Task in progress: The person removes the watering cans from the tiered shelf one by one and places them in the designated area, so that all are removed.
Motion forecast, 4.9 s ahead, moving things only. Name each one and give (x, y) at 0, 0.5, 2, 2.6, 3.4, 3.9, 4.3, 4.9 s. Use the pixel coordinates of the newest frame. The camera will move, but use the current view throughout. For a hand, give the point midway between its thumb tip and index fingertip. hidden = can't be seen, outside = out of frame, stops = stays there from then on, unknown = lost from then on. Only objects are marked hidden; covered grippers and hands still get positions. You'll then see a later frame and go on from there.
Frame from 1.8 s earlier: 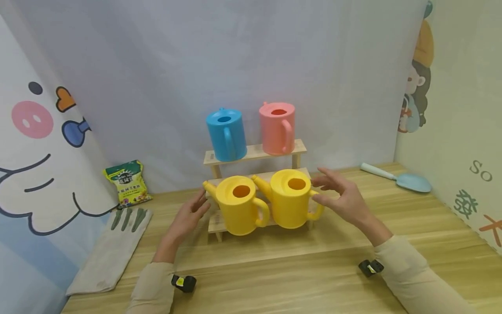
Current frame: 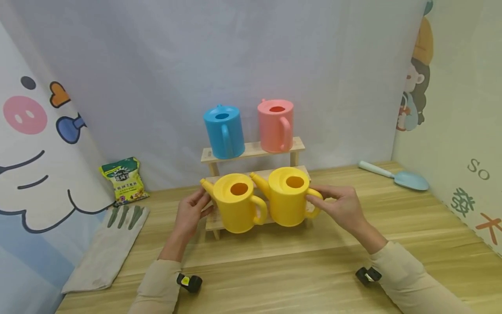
yellow watering can: (288, 197) (287, 199) (340, 149) (327, 165) (323, 170) stops
right hand: (303, 192) (303, 195) (351, 152) (331, 166) (324, 172) (324, 171) (326, 162) (274, 178)

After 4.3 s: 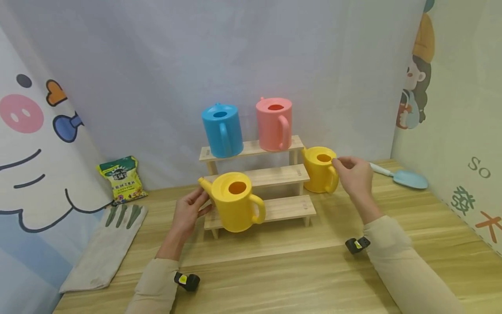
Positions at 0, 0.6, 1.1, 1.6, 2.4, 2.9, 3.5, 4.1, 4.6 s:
yellow watering can: (234, 201) (234, 201) (234, 201) (233, 201) (239, 202) (259, 184) (321, 154) (352, 146) (368, 145)
right hand: (325, 160) (272, 177) (250, 194) (246, 196) (251, 198) (275, 180) (340, 151) (368, 142) (376, 143)

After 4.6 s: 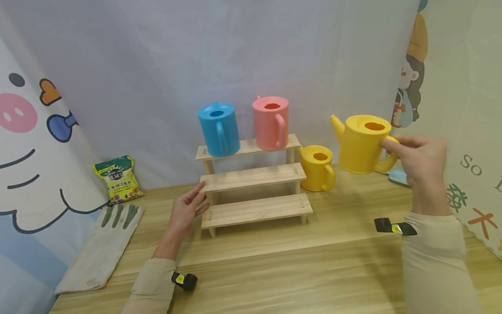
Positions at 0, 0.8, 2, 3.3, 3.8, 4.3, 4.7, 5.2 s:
yellow watering can: (363, 144) (350, 162) (350, 167) stops
pink watering can: (271, 123) (271, 123) (271, 123) (270, 124) (271, 125) (271, 128) (280, 127) (309, 133)
right hand: (371, 141) (354, 158) (357, 150) (270, 123) (276, 120) (280, 122) (291, 123) (323, 130)

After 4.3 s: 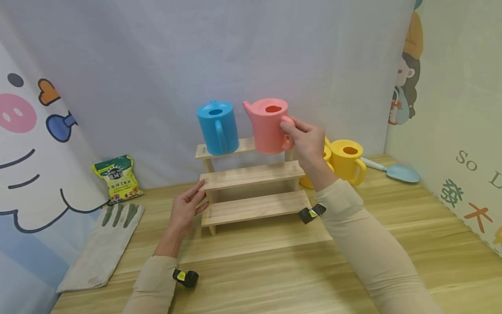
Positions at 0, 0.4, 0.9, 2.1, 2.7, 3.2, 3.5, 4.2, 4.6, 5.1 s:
pink watering can: (270, 126) (278, 125) (308, 130) (330, 169) (330, 181) (327, 187) stops
right hand: (279, 120) (289, 121) (321, 127) (341, 168) (338, 179) (334, 184) (332, 190) (329, 194) (339, 182) (311, 164)

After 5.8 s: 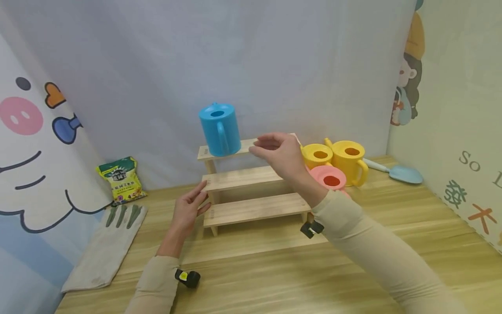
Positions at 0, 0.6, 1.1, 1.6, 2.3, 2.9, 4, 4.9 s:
blue watering can: (220, 130) (219, 130) (218, 130) (215, 132) (234, 129) (278, 131) (376, 162) (366, 188)
right hand: (250, 144) (220, 127) (217, 128) (220, 128) (244, 125) (292, 128) (386, 165) (368, 188)

